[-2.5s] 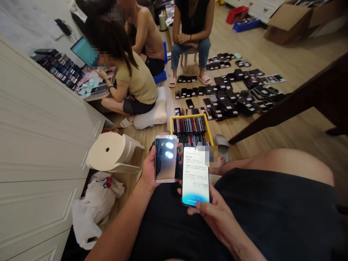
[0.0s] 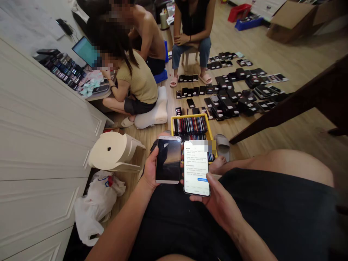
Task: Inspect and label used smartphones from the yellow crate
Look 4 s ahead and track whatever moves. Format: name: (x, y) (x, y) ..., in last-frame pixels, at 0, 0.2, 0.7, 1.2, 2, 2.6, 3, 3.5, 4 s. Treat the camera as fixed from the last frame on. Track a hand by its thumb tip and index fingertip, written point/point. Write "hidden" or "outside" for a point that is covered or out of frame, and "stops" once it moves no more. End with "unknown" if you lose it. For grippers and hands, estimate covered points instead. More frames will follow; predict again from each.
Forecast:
right hand: (205, 171)/(190, 166) (205, 171)/(191, 165) (205, 171)/(191, 166) (204, 172)/(191, 167) (200, 177)/(192, 168) (197, 181)/(191, 169) (199, 175)/(191, 169) (201, 174)/(192, 168) (202, 173)/(193, 165)

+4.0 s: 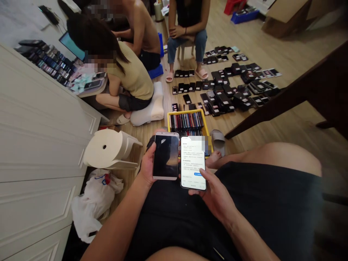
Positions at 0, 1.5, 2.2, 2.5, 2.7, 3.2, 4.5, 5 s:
white-backed smartphone: (166, 156) (170, 158) (171, 159) (174, 162) (175, 162) (178, 164) (177, 162) (176, 161)
black smartphone with lit screen: (194, 163) (199, 160) (197, 160) (198, 163) (200, 165) (202, 168) stops
left hand: (158, 142)/(172, 141) (172, 155)/(175, 144) (172, 156)/(172, 147) (176, 159)/(176, 149) (179, 161)/(179, 150) (183, 162)/(182, 151) (177, 155)/(179, 148) (177, 155)/(178, 148)
right hand: (198, 168)/(189, 161) (201, 167)/(193, 158) (198, 166)/(193, 159) (200, 162)/(197, 155) (202, 160)/(197, 156) (201, 158)/(199, 159) (212, 158)/(203, 152) (212, 159)/(204, 151)

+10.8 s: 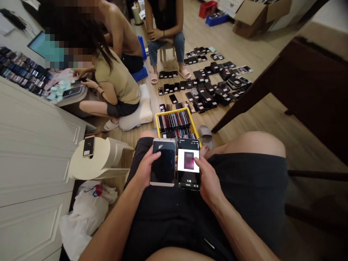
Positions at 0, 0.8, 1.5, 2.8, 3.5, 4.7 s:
white-backed smartphone: (163, 162) (172, 161) (174, 158) (163, 153) (144, 154) (149, 151)
left hand: (162, 153)/(163, 143) (175, 147)/(178, 147) (178, 143)/(179, 148) (164, 149)/(162, 129) (132, 135)/(151, 131) (139, 135)/(155, 132)

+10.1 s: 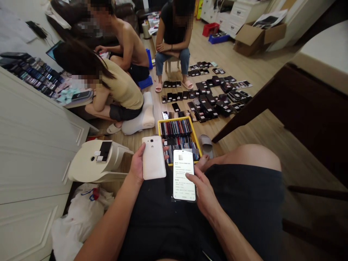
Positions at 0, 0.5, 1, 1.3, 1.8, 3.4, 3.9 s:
white-backed smartphone: (154, 157) (154, 157) (154, 157) (154, 158) (153, 157) (158, 123) (129, 123)
black smartphone with lit screen: (184, 175) (184, 175) (184, 175) (184, 175) (184, 175) (195, 128) hidden
left hand: (146, 143)/(160, 140) (147, 143)/(160, 140) (146, 143)/(160, 140) (146, 143)/(160, 140) (148, 144)/(161, 140) (157, 121)/(155, 119) (130, 122)/(126, 121)
right hand: (185, 172)/(182, 164) (185, 172)/(182, 164) (185, 172)/(182, 164) (185, 172)/(182, 164) (184, 171)/(182, 163) (195, 120)/(191, 119) unknown

